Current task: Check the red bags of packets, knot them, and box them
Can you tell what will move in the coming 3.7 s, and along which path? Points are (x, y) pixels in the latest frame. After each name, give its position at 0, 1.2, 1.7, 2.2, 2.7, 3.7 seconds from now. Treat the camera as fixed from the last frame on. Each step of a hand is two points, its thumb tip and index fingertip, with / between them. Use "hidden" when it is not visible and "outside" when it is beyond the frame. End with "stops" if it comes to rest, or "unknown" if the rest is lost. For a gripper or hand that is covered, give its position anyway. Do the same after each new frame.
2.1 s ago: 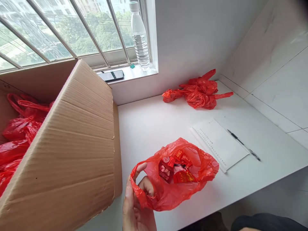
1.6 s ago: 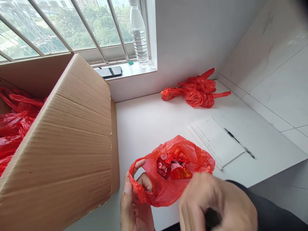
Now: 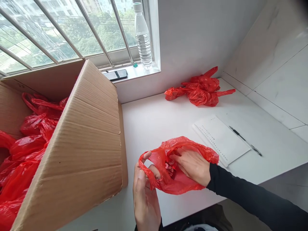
red plastic bag of packets: (176, 166) (178, 161) (178, 165) (195, 201) (195, 190) (185, 181)
left hand: (142, 168)/(147, 153) (149, 179)/(150, 172) (156, 187)/(161, 184) (185, 176)/(180, 189) (170, 170)/(176, 190) (186, 187)/(200, 181)
right hand: (179, 162)/(176, 164) (217, 168)/(202, 155) (214, 171)/(216, 170) (196, 196)/(186, 184) (204, 175)/(199, 167) (186, 159)/(174, 155)

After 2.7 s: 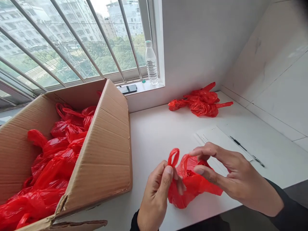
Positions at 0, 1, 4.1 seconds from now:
red plastic bag of packets: (191, 181) (184, 177) hidden
red plastic bag of packets: (176, 105) (176, 105) (174, 118)
left hand: (172, 165)/(177, 184) (185, 183)/(197, 178) (161, 162)/(163, 156)
right hand: (198, 169)/(193, 162) (185, 158)/(176, 156) (176, 125)/(177, 123)

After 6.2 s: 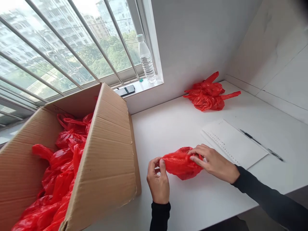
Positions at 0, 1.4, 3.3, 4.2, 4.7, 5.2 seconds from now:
red plastic bag of packets: (182, 163) (182, 163) (187, 163) (194, 165) (188, 162) (194, 166)
left hand: (161, 160)/(164, 160) (167, 163)/(160, 160) (159, 161)/(165, 168) (149, 158)/(165, 154) (150, 156)/(162, 160) (192, 162)/(190, 144)
right hand: (191, 156)/(188, 157) (196, 154)/(200, 159) (209, 167)/(197, 149) (231, 163)/(214, 145) (226, 143)/(221, 143) (206, 163)/(196, 159)

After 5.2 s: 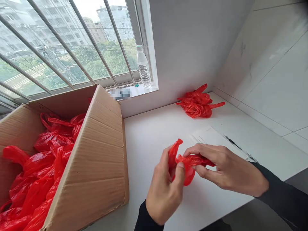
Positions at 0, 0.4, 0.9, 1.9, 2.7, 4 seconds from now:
red plastic bag of packets: (185, 168) (183, 176) (179, 178) (181, 176) (180, 176) (177, 170)
left hand: (183, 164)/(182, 147) (183, 161)/(188, 178) (175, 154)/(182, 174) (169, 169)/(177, 161) (170, 167)/(175, 166) (165, 179)/(166, 163)
right hand: (196, 165)/(187, 161) (201, 154)/(196, 136) (186, 158)/(183, 156) (182, 164)/(177, 166) (180, 162)/(178, 166) (191, 147)/(188, 145)

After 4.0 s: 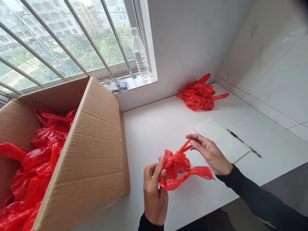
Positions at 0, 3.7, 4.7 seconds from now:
black and clear pen: (244, 143) (217, 128) (203, 132)
white notepad: (222, 140) (222, 140) (185, 123)
left hand: (163, 174)/(164, 158) (186, 155)/(188, 145) (177, 151)/(174, 137)
right hand: (191, 141)/(187, 140) (216, 128)/(212, 129) (190, 128)/(187, 127)

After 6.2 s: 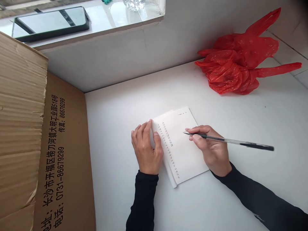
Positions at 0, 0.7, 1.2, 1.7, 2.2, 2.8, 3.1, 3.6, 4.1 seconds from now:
black and clear pen: (229, 141) (215, 146) (213, 150) (213, 150) (213, 150) (214, 150) (215, 149) (215, 149) (213, 151)
right hand: (195, 136)/(190, 134) (180, 148)/(178, 147) (180, 150)/(177, 149) stops

